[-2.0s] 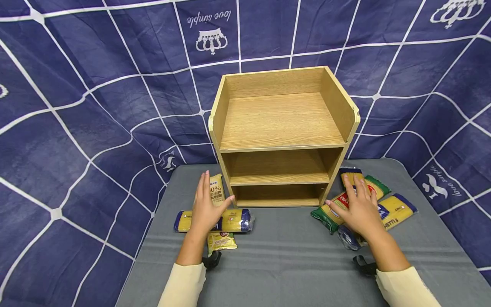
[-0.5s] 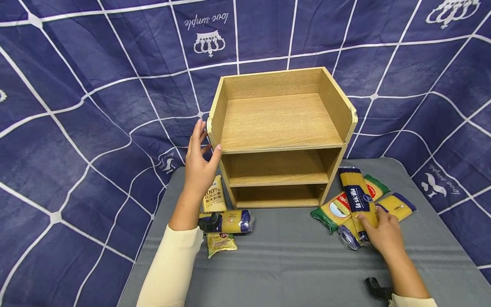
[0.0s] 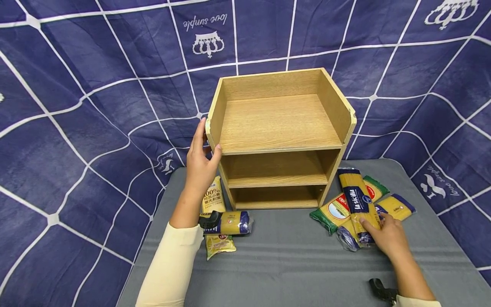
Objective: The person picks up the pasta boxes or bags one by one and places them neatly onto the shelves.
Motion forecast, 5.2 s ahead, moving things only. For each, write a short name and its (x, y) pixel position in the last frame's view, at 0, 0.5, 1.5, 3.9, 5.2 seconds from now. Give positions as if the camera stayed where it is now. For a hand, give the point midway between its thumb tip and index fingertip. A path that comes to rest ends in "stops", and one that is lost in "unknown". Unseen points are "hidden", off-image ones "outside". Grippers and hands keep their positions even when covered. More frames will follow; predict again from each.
la sicilia spaghetti bag with dark navy label and round badge: (358, 206) (358, 206) (354, 208) hidden (367, 167)
right hand: (376, 219) (370, 225) (361, 220) unknown

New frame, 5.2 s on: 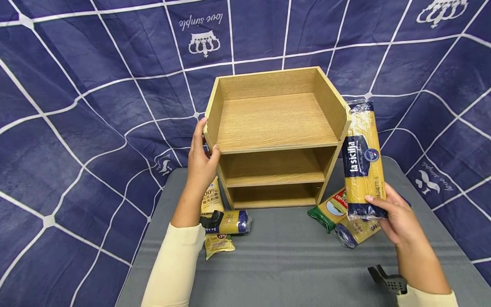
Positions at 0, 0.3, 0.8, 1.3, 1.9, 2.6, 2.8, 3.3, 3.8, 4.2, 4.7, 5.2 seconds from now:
la sicilia spaghetti bag with dark navy label and round badge: (363, 160) (366, 154) (371, 141) (375, 134) (357, 131) (327, 140) (326, 140) (325, 141) (326, 141) (326, 141) (323, 138) (320, 132)
right hand: (368, 190) (370, 186) (375, 178) (377, 172) (364, 171) (338, 172) (337, 171) (337, 168) (352, 160) (350, 176) (337, 174) (334, 164)

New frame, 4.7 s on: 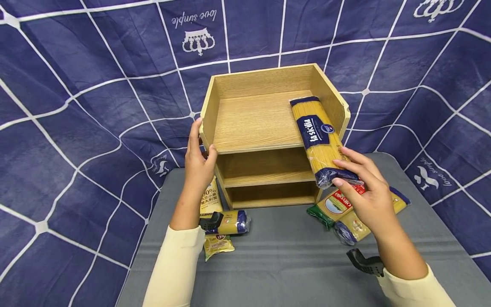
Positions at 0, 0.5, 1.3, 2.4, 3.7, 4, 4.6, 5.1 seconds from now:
la sicilia spaghetti bag with dark navy label and round badge: (321, 136) (317, 130) (314, 121) (312, 116) stops
right hand: (335, 172) (331, 162) (327, 148) (327, 141) (350, 170) (354, 179) (364, 202) (370, 217)

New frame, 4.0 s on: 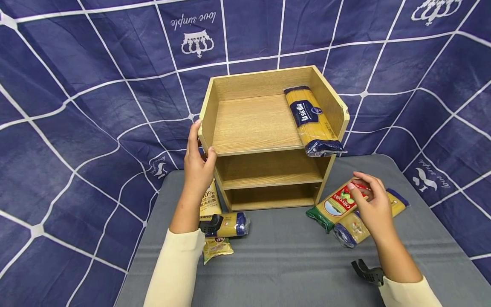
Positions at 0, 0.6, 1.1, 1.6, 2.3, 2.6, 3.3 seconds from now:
la sicilia Spaghetti 5 bag with blue label: (362, 223) (362, 223) (362, 223) (362, 223) (371, 215) (370, 212) (368, 209)
right hand: (353, 181) (363, 204) (370, 219) (375, 229) (367, 228) (365, 224) (358, 220)

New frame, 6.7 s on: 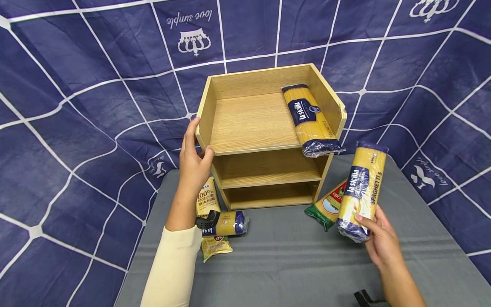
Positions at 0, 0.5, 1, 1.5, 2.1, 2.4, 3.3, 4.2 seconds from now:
la sicilia Spaghetti 5 bag with blue label: (362, 191) (363, 181) (367, 170) (371, 164) (373, 149) (369, 145) (323, 144) (292, 149)
right hand: (363, 208) (364, 199) (368, 190) (374, 186) (379, 174) (376, 171) (332, 167) (301, 169)

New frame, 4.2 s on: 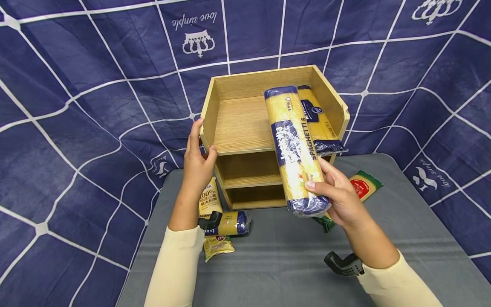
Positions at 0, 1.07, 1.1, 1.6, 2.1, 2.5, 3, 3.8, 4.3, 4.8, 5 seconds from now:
la sicilia Spaghetti 5 bag with blue label: (295, 149) (288, 149) (288, 149) (286, 146) (287, 146) (286, 145) (284, 141) (282, 127) (280, 121) stops
right hand: (304, 169) (295, 162) (296, 162) (302, 161) (305, 174) (294, 179) (289, 174) (287, 153) (285, 143) stops

